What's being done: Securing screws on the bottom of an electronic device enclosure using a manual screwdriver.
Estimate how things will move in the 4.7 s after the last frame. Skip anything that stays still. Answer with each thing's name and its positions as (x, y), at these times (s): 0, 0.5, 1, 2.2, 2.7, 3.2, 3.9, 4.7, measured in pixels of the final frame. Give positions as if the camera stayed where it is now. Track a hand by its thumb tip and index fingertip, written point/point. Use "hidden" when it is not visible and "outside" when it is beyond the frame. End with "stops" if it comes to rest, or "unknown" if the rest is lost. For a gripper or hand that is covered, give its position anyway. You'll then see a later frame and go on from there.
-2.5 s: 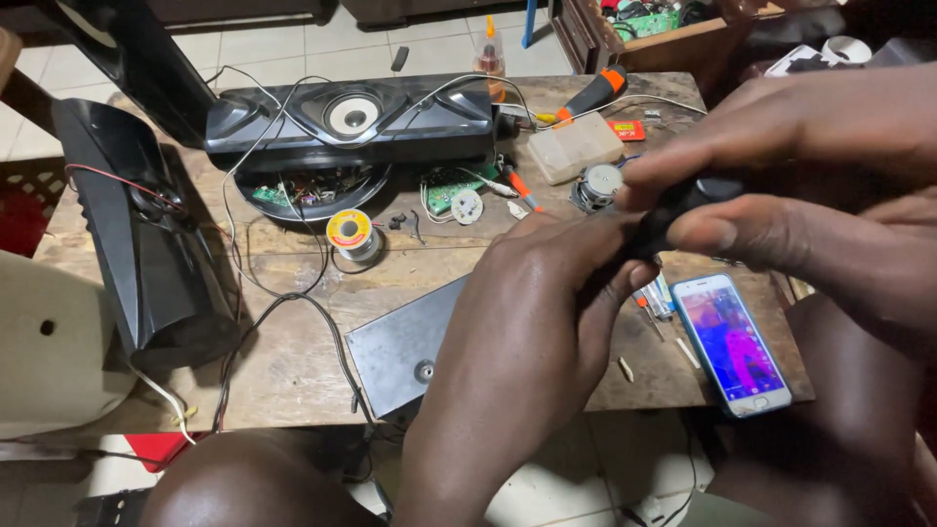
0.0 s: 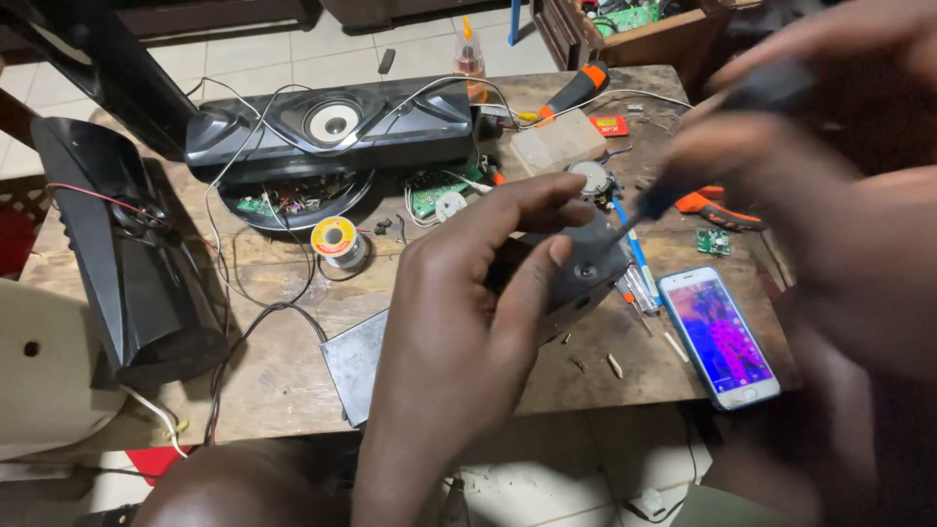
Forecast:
dark grey vented metal enclosure: (512, 293) (500, 316) (496, 317) (506, 312) (493, 328) (443, 333) (453, 326) (468, 320)
black-handled screwdriver: (688, 168) (683, 247) (657, 190) (628, 165) (635, 167) (645, 159) (646, 162) (642, 169)
left hand: (557, 252)/(578, 184) (436, 262)/(424, 241) (415, 269)/(414, 267) (426, 268)/(419, 265) (407, 283)/(406, 285) (365, 262)/(375, 258) (380, 254)/(393, 256) (397, 246)/(395, 253)
right hand: (829, 243)/(689, 155) (650, 256)/(656, 250) (642, 195)/(651, 205) (630, 195)/(594, 159) (613, 195)/(594, 160) (624, 187)/(606, 161) (624, 186)/(615, 169) (625, 186)/(609, 177)

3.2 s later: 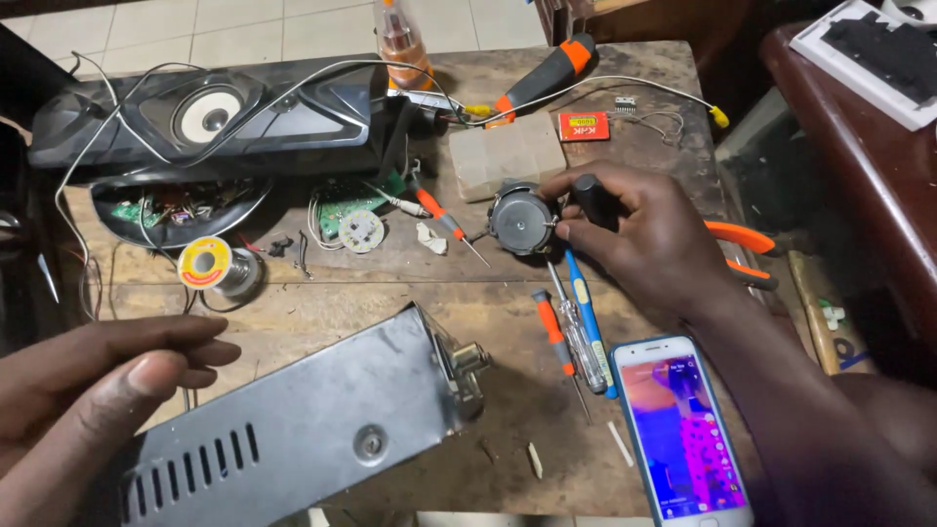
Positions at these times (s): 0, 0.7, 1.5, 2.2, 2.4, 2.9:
black-handled screwdriver: (594, 202) (599, 204) (596, 210) (596, 212) (595, 216) (585, 226)
left hand: (158, 356)/(208, 331) (157, 358)/(212, 341) (173, 352)/(205, 342) (181, 362)/(202, 372) (177, 366)/(204, 375) (175, 366)/(197, 376)
right hand: (564, 238)/(544, 201) (568, 234)/(560, 208) (571, 233)/(556, 216) (555, 240)/(554, 218) (554, 236)/(553, 216) (545, 245)/(544, 230)

